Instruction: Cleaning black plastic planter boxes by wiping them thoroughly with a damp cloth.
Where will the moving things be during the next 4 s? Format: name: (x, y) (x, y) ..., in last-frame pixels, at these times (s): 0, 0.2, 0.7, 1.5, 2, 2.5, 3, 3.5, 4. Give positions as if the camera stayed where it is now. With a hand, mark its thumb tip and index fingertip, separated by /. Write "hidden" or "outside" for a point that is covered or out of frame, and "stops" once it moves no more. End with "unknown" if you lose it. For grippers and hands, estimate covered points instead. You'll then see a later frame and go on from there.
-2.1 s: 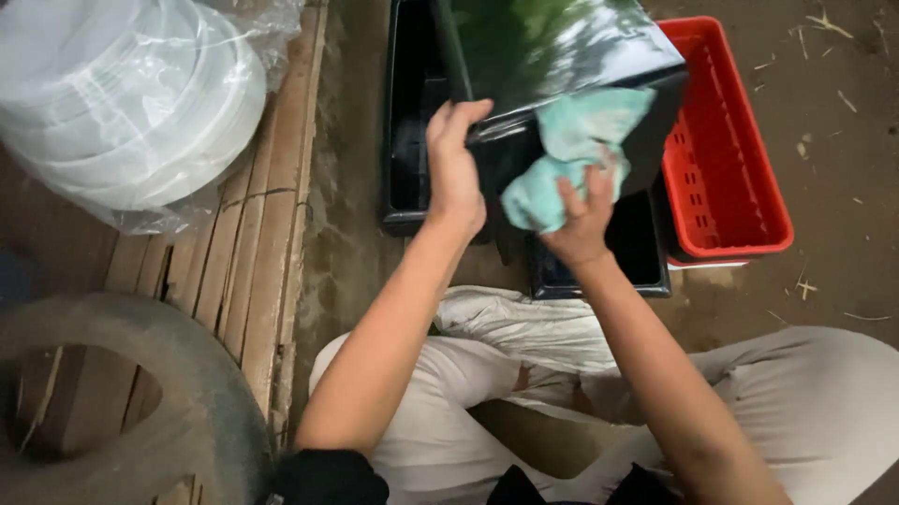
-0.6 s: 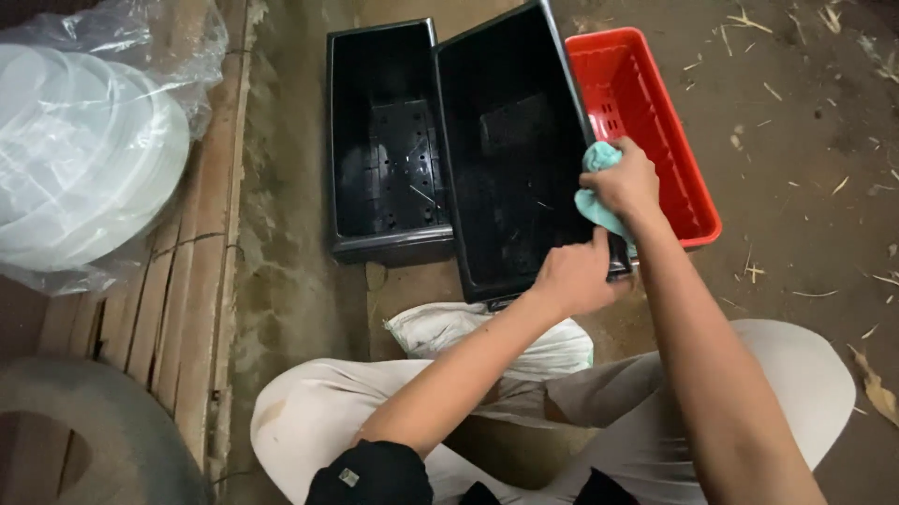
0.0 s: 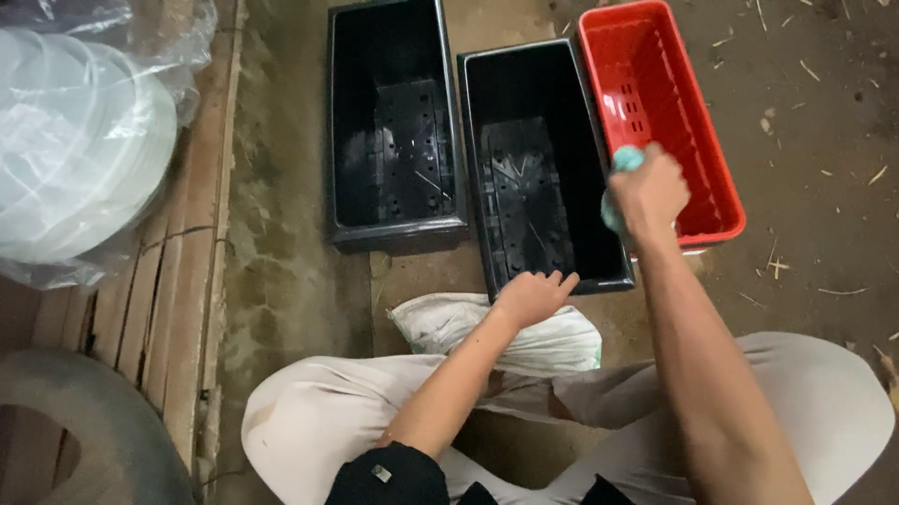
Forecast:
light teal cloth: (620, 182) (645, 141) (551, 187) (470, 192) (470, 184) (488, 145) (466, 198) (407, 201) (477, 141)
black plastic planter box: (541, 168) (541, 166) (531, 134) (546, 171) stops
black plastic planter box: (393, 119) (393, 119) (393, 119) (418, 111) (414, 105) (442, 88) (490, 83) (489, 122) (493, 154)
left hand: (561, 296)/(575, 273) (558, 295)/(571, 275) (562, 261)/(565, 244) (361, 181)/(337, 159) (357, 184)/(321, 160) (327, 157)/(308, 123) (390, 200)/(377, 177) (377, 226)/(383, 245) (335, 216)/(347, 245)
right hand: (630, 175)/(640, 166) (642, 125)/(667, 113) (541, 179)/(561, 160) (442, 176)/(470, 161) (450, 160)/(472, 148) (482, 109)/(479, 95) (433, 177)/(460, 156) (378, 176)/(396, 161) (457, 159)/(460, 117)

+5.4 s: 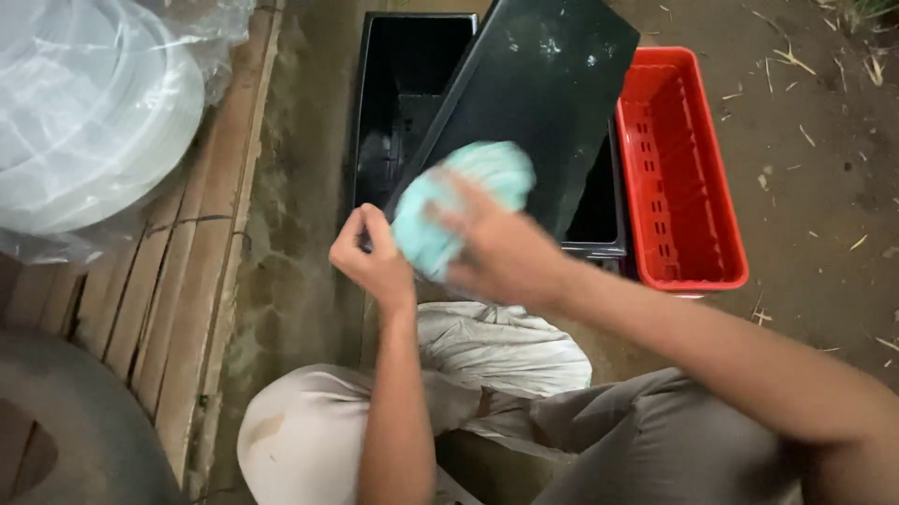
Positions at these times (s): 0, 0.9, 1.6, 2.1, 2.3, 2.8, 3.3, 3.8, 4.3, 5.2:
light teal cloth: (457, 199) (472, 169) (557, 48) (514, 80) (566, 15) (552, 16) (479, 206) (473, 206) (580, 66) (538, 214)
black plastic planter box: (520, 133) (514, 134) (500, 148) (502, 151) (506, 140) (504, 141) (506, 134) (507, 138) stops
left hand: (361, 205)/(388, 239) (415, 131)/(404, 145) (423, 133)/(415, 146) (421, 134)/(413, 148) (422, 133)/(415, 148) (423, 137)/(414, 151) (419, 140)/(408, 149) (419, 129)/(414, 154) (424, 132)/(418, 157) (415, 123)/(407, 147)
right hand: (450, 274)/(418, 202) (470, 222)/(437, 182) (539, 68)/(549, 17) (501, 126)/(498, 70) (547, 32)/outside (537, 30)/(544, 18) (482, 260)/(452, 209) (486, 269)/(490, 255) (569, 90)/(594, 52) (529, 240)/(543, 189)

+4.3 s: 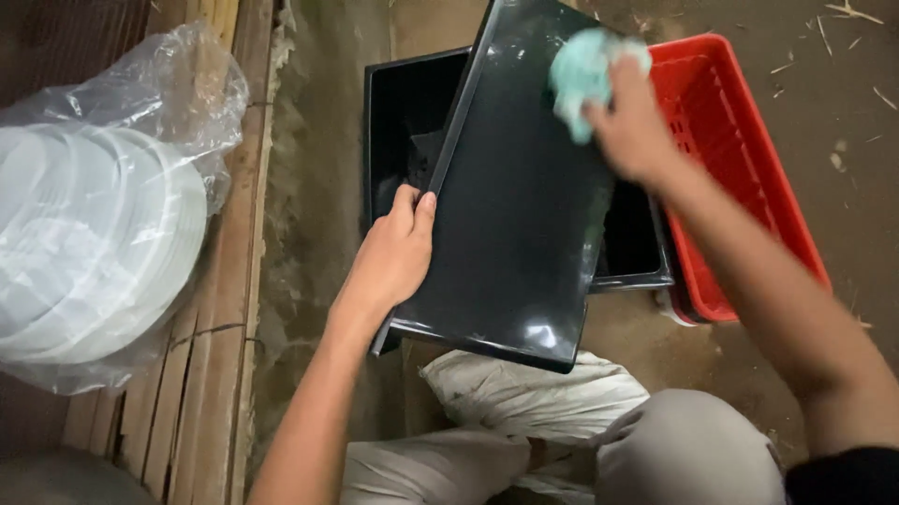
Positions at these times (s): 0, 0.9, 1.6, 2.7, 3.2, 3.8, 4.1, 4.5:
light teal cloth: (590, 77) (564, 253) (476, 302) (498, 146) (527, 23) (524, 180) (488, 195) (535, 243)
black plastic planter box: (513, 189) (510, 183) (506, 185) (501, 181) (501, 181) (501, 186) (482, 180) (458, 201)
left hand: (425, 196)/(425, 214) (415, 187)/(414, 203) (417, 187)/(420, 199) (421, 192)/(413, 194) (424, 194)/(415, 195) (418, 191)/(413, 193) (436, 238)/(407, 217) (375, 205)/(375, 194)
right hand: (581, 105)/(604, 58) (558, 283)/(566, 225) (498, 371)/(450, 344) (484, 197)/(483, 131) (505, 29)/outside (521, 238)/(514, 166) (482, 243)/(481, 171) (538, 299)/(538, 215)

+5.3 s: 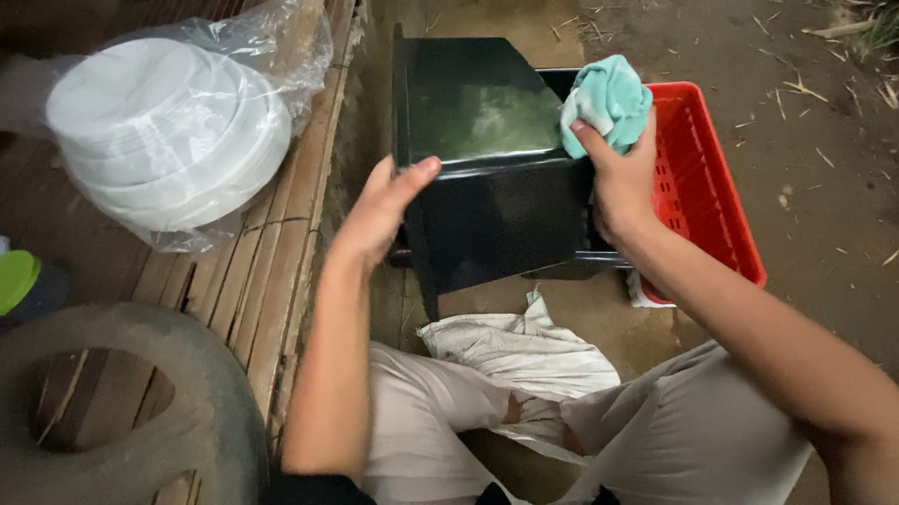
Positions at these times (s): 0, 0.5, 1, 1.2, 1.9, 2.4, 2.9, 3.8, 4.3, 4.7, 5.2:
light teal cloth: (605, 105) (528, 138) (450, 181) (447, 136) (472, 105) (478, 148) (433, 200) (473, 190) (511, 185) (544, 134) (564, 115)
black plastic planter box: (489, 166) (470, 172) (465, 166) (455, 168) (439, 173) (439, 168) (439, 160) (461, 159) (450, 164) (444, 165) (412, 150)
left hand: (431, 167)/(389, 162) (379, 118)/(396, 113) (363, 114)/(376, 100) (348, 121)/(374, 112) (328, 112)/(360, 114) (329, 119)/(360, 115) (329, 120)/(354, 123) (350, 125)/(350, 119) (344, 128)/(358, 122) (341, 124)/(364, 128) (269, 133)/(276, 108)
right hand: (580, 130)/(610, 94) (488, 206)/(499, 150) (447, 261)/(418, 220) (444, 215)/(416, 173) (445, 168)/(453, 95) (455, 194)/(463, 132) (449, 231)/(412, 206) (489, 200)/(472, 177) (513, 231)/(498, 186) (533, 174)/(557, 114) (537, 173)/(588, 100)

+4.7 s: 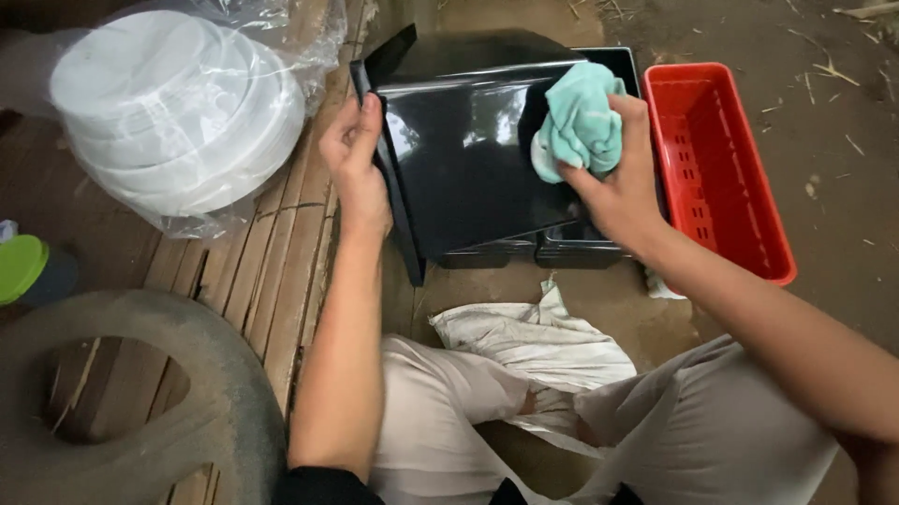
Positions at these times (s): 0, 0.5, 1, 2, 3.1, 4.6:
light teal cloth: (580, 122) (618, 102) (587, 85) (525, 121) (479, 131) (546, 94)
black plastic planter box: (475, 151) (447, 135) (493, 141) (537, 100) (518, 116) (517, 116)
left hand: (371, 105)/(392, 111) (294, 113)/(300, 87) (370, 102)/(415, 100) (424, 119)/(464, 129) (342, 118)/(375, 109) (346, 122)/(370, 115)
right hand: (565, 164)/(596, 102) (581, 163)/(649, 86) (569, 136)/(601, 68) (497, 190)/(491, 133) (469, 184)/(466, 136) (529, 137)/(541, 84)

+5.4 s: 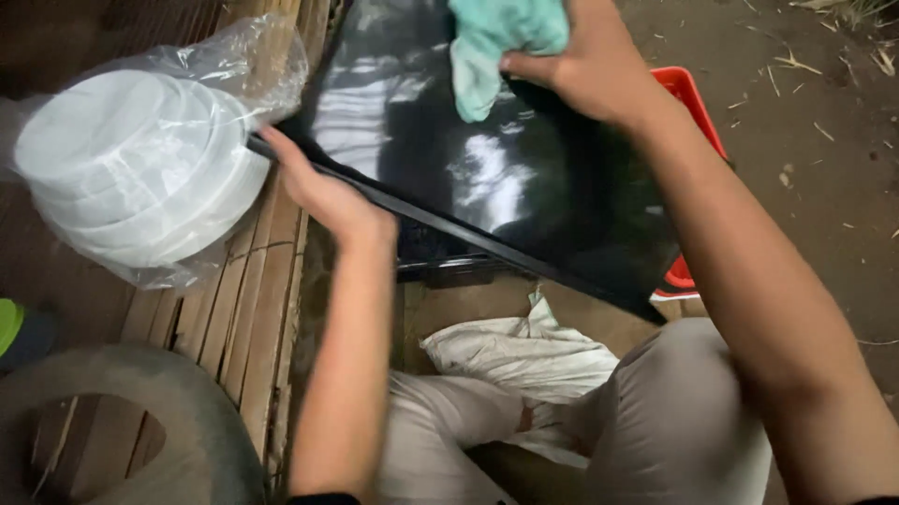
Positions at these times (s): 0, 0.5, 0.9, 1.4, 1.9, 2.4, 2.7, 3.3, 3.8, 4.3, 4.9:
light teal cloth: (499, 42) (503, 25) (512, 57) (521, 107) (478, 157) (514, 254) (511, 152) (517, 209) (488, 160) (519, 141) (515, 85)
black plastic planter box: (478, 140) (442, 121) (480, 191) (515, 243) (522, 244) (533, 247) (534, 247) (530, 244) (506, 215) (510, 200) (513, 194)
left hand: (265, 137)/(314, 108) (243, 103)/(275, 71) (295, 55)/(325, 52) (407, 143)/(396, 149) (427, 123)/(416, 117) (446, 125)/(440, 115) (451, 126)/(447, 114) (455, 122)/(441, 110) (460, 154)/(417, 154) (454, 154)/(435, 126) (456, 150)/(439, 123)
right hand: (514, 66)/(523, 7) (513, 43)/outside (510, 86)/(532, 46) (525, 130)/(547, 108) (490, 166)/(492, 135) (518, 261)/(513, 239) (479, 209)/(471, 148) (507, 246)/(479, 217) (468, 183)/(448, 153) (518, 168)/(512, 120) (517, 97)/(532, 68)

